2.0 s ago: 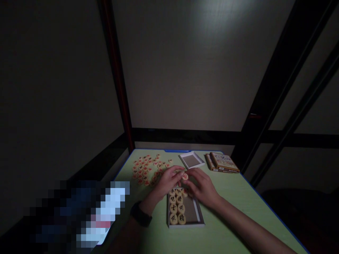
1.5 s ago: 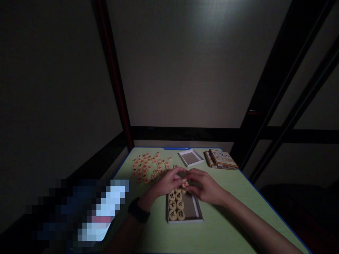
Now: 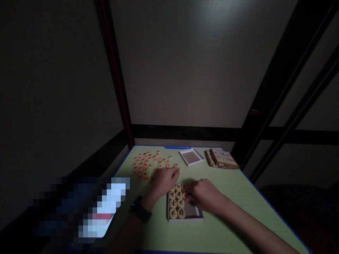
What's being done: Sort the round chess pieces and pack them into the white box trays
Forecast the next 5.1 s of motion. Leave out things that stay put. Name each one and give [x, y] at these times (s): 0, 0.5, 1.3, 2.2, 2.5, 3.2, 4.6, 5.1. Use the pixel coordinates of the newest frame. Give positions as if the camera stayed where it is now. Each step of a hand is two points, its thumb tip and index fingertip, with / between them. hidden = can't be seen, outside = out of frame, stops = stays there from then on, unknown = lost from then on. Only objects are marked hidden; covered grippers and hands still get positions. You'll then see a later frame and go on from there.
round wooden chess piece with red character: hidden hidden hidden hidden hidden hidden [185, 175] [185, 182]
left hand: [178, 171]/[177, 178] [176, 171]/[176, 176] [163, 163]/[166, 161] [171, 169]/[173, 163] [171, 167]/[171, 167] [173, 167]/[170, 170] [187, 175]/[182, 171] [186, 181]/[181, 174]
right hand: [189, 196]/[191, 197] [188, 196]/[189, 197] [187, 196]/[187, 197] [189, 175]/[192, 180] [188, 176]/[191, 182] [187, 178]/[191, 183] [188, 177]/[185, 178] [182, 189]/[181, 179]

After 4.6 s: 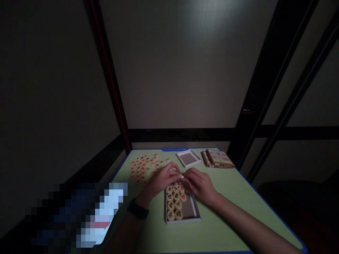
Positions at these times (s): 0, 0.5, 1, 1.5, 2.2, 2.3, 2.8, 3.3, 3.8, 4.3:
round wooden chess piece with red character: [182, 176] [182, 184] [183, 197] stops
left hand: [183, 177]/[179, 173] [182, 182]/[178, 176] [174, 164]/[172, 172] [174, 166]/[173, 176] [174, 166]/[173, 176] [174, 166]/[173, 176] [169, 171]/[171, 174] [170, 171]/[170, 167] [159, 169]/[157, 168] [160, 170]/[159, 170]
right hand: [184, 179]/[182, 179] [179, 190]/[177, 181] [184, 202]/[185, 198] [184, 202]/[184, 197] [181, 205]/[182, 196] [181, 204]/[181, 196] [191, 184]/[183, 182] [191, 181]/[183, 176] [191, 179]/[186, 178] [190, 180]/[185, 178]

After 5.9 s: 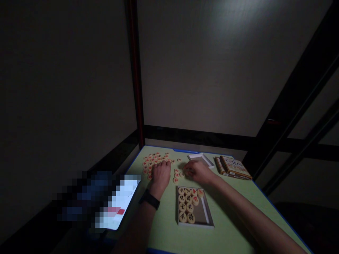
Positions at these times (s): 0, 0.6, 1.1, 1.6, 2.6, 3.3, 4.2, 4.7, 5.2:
round wooden chess piece with red character: [195, 200] [195, 200] [195, 200] [195, 200] [195, 200] [195, 200] [202, 202] [202, 202] hidden
round wooden chess piece: hidden hidden hidden hidden hidden [201, 193] [211, 182] [209, 184] [204, 196]
left hand: [166, 167]/[169, 165] [176, 165]/[179, 165] [184, 172]/[184, 179] [185, 171]/[185, 177] [183, 170]/[184, 175] [184, 170]/[186, 178] [197, 190]/[194, 185] [203, 206]/[197, 194] [202, 207]/[197, 196]
right hand: [189, 173]/[183, 173] [177, 172]/[174, 174] [162, 161]/[160, 161] [161, 159]/[160, 160] [158, 158]/[155, 158] [207, 194]/[200, 195] [212, 185]/[209, 182] [209, 187]/[207, 184] [209, 203]/[202, 198]

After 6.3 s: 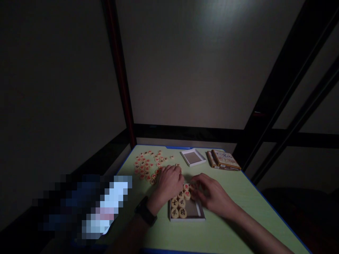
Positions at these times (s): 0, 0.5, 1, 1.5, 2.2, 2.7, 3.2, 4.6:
left hand: [180, 175]/[181, 175] [151, 161]/[154, 159] [169, 167]/[170, 163] [170, 170]/[171, 166] [160, 161]/[163, 159] [161, 168]/[163, 165] [161, 169]/[166, 165] [189, 182]/[195, 175]
right hand: [197, 190]/[192, 186] [196, 185]/[190, 183] [197, 183]/[190, 179] [196, 185]/[190, 180] [195, 185]/[189, 181] [195, 186]/[188, 183] [194, 187]/[187, 184] [192, 179]/[191, 176]

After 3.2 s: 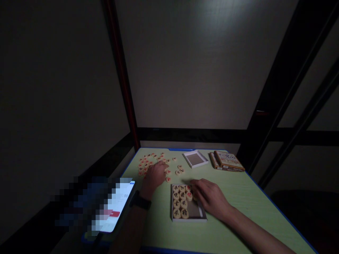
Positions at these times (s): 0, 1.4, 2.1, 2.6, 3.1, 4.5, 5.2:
round wooden chess piece with red character: hidden [195, 179] [197, 182] [193, 204] [192, 207] [191, 205] hidden
round wooden chess piece with red character: hidden hidden [184, 171] [185, 172] [186, 172] [190, 182] [191, 203]
left hand: [163, 171]/[169, 167] [192, 183]/[197, 176] [184, 173]/[187, 168] [184, 175]/[187, 169] [185, 175]/[188, 172] [194, 192]/[194, 176] [183, 165]/[184, 173]
right hand: [195, 188]/[189, 186] [194, 180]/[193, 177] [197, 184]/[195, 183] [193, 211]/[188, 203] [190, 218]/[190, 207] [195, 191]/[189, 186] [193, 204]/[190, 208]

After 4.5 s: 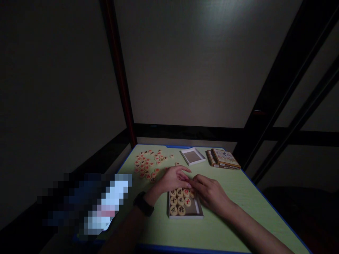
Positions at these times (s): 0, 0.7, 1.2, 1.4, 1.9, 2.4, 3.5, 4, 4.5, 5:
round wooden chess piece with red character: [188, 179] [188, 200] stops
left hand: [191, 189]/[191, 173] [181, 163]/[182, 170] [181, 170]/[180, 178] [182, 171]/[181, 179] [174, 166]/[174, 171] [160, 169]/[157, 167] [165, 167]/[167, 163] [167, 169]/[167, 170] [167, 169]/[167, 166] [168, 168]/[168, 165]
right hand: [192, 188]/[186, 183] [189, 201]/[187, 205] [193, 204]/[186, 201] [193, 204]/[187, 201] [193, 204]/[189, 202] [194, 184]/[190, 186] stops

